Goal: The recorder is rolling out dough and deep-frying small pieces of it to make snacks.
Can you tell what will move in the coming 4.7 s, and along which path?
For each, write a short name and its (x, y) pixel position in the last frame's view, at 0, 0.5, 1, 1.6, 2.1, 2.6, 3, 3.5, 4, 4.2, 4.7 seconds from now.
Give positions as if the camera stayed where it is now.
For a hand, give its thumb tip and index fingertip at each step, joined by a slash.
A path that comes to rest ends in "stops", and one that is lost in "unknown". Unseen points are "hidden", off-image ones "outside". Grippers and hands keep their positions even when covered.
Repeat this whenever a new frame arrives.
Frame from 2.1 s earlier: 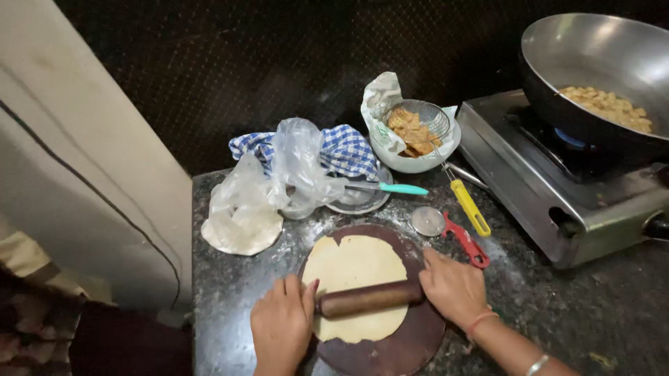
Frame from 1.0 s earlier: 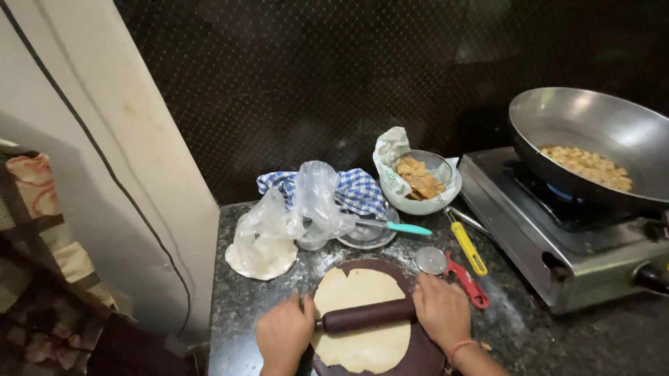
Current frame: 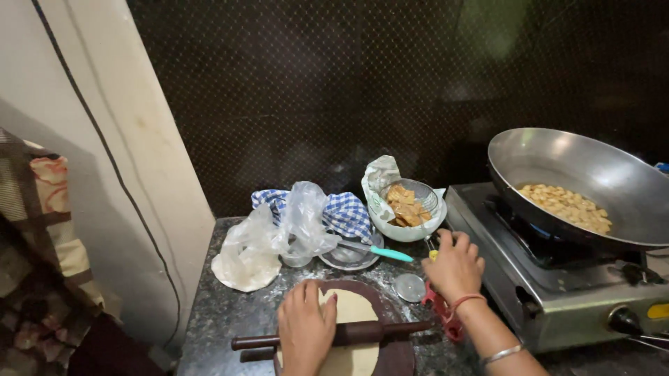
wire skimmer with yellow handle: (425, 230) (423, 223) (449, 163) (627, 165) outside (613, 190) (619, 187) (622, 207) (623, 173) (621, 169) (655, 144)
left hand: (333, 297)/(317, 283) (332, 268)/(320, 251) (378, 243)/(366, 228) (462, 191)/(457, 188) (494, 163)/(486, 169) (477, 175)/(473, 179) (476, 177)/(474, 182) (475, 180)/(475, 186) stops
right hand: (426, 262)/(442, 233) (432, 254)/(441, 240) (502, 218)/(501, 195) outside outside outside outside outside outside outside outside

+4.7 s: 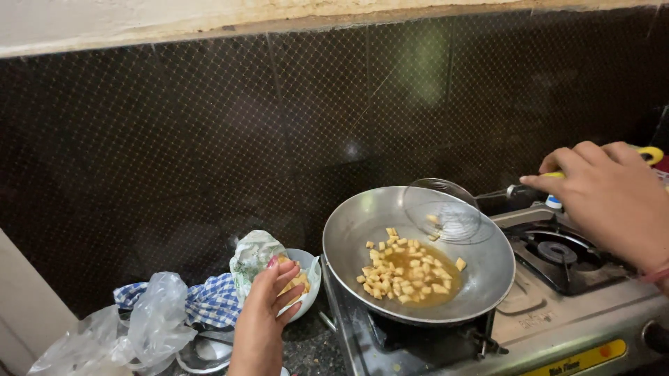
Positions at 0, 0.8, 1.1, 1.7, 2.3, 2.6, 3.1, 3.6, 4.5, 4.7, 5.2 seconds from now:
wire skimmer with yellow handle: (483, 196) (452, 229) (462, 229) (469, 240) (470, 199) (474, 207) (456, 235) (496, 202) (448, 237) (462, 239) (486, 247)
right hand: (568, 203)/(526, 178) (547, 223)/(509, 210) (568, 214)/(534, 200) (563, 223)/(529, 220) (563, 206)/(526, 183) (558, 206)/(527, 190) (532, 234)/(511, 218) (590, 204)/(557, 192) (541, 242)/(516, 223) (559, 240)/(533, 221) (601, 237)/(561, 217)

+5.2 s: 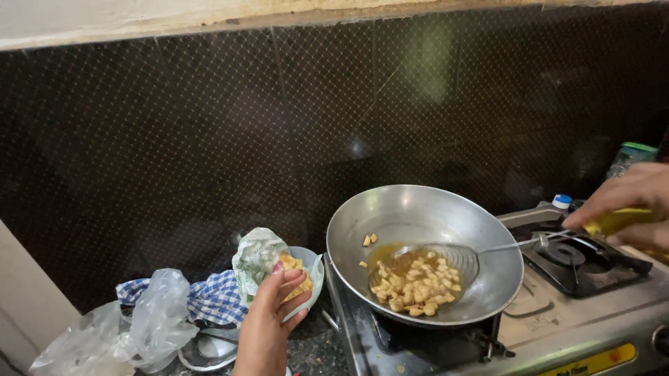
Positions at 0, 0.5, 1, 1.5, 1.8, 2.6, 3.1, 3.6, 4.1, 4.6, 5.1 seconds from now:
wire skimmer with yellow handle: (489, 250) (483, 225) (506, 210) (471, 256) (461, 231) (474, 244) (461, 202) (483, 225) (488, 211) (488, 219) (502, 222)
right hand: (606, 241)/(565, 220) (580, 226)/(557, 212) (608, 214)/(569, 198) (541, 256)/(528, 246) (555, 242)/(531, 224) (579, 241)/(547, 232) (536, 208)/(507, 193) (581, 194)/(548, 193) (592, 199)/(556, 193) (573, 200)/(544, 194) (604, 211)/(560, 202)

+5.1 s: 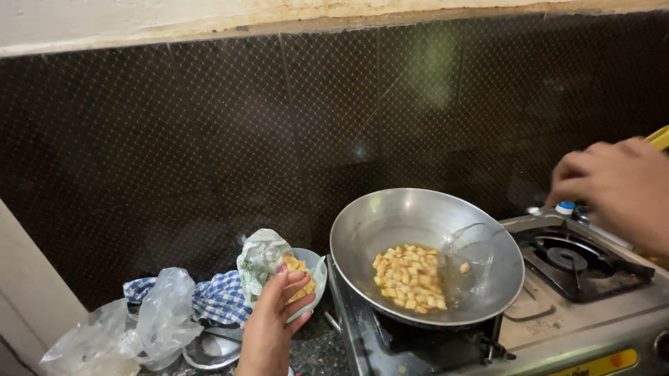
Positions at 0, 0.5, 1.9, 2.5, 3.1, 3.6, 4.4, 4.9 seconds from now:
wire skimmer with yellow handle: (504, 226) (453, 220) (516, 226) (548, 233) (502, 206) (459, 254) (484, 248) (498, 213)
right hand: (607, 215)/(563, 205) (525, 217)/(493, 202) (620, 183)/(587, 181) (636, 197)/(621, 187) (594, 212)/(556, 186) (524, 258)/(509, 247) (603, 247)/(563, 232) (604, 226)/(569, 207)

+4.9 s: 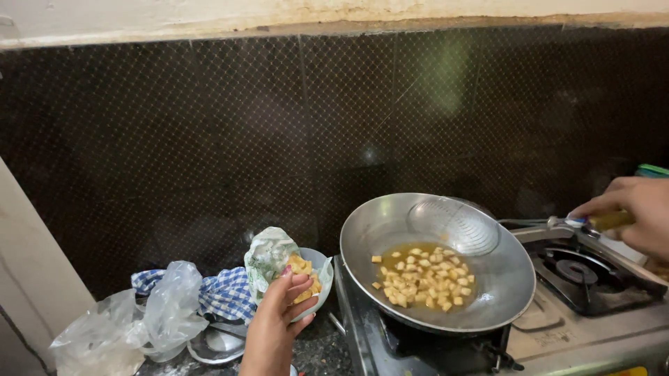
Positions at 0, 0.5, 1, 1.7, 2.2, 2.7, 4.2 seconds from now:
wire skimmer with yellow handle: (506, 221) (489, 268) (470, 247) (488, 264) (516, 249) (510, 260) (463, 242)
right hand: (614, 238)/(579, 218) (561, 275)/(547, 262) (577, 258)/(546, 241) (605, 271)/(562, 254) (611, 257)/(592, 237) (646, 272)/(602, 246) (552, 257)/(526, 239)

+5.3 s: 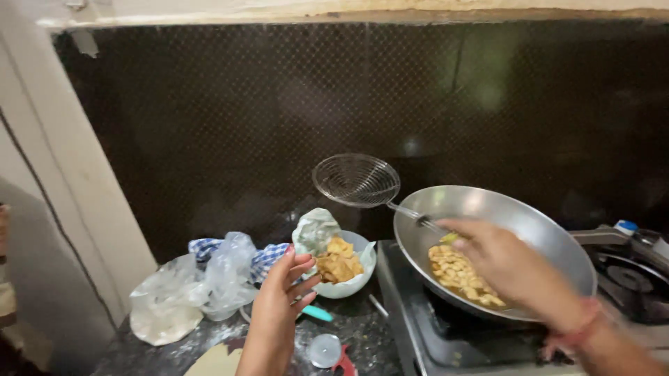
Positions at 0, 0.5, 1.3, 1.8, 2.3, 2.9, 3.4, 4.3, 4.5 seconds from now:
dark wooden rolling pin: hidden outside (226, 367) (224, 354) outside (186, 365) outside (226, 367) (235, 356)
wire skimmer with yellow handle: (394, 206) (350, 278) (344, 274) stops
left hand: (286, 255)/(307, 259) (182, 296)/(202, 302) (174, 344)/(168, 357) (181, 332)/(173, 346) outside (141, 338)/(133, 355) outside (193, 327)/(182, 327) (205, 312)/(197, 315)
right hand: (453, 246)/(441, 225) (374, 301)/(370, 284) (301, 334)/(308, 336) (296, 328)/(303, 330) outside (262, 320)/(270, 314) (261, 369)/(269, 362) (308, 340)/(315, 335) (313, 332)/(319, 328)

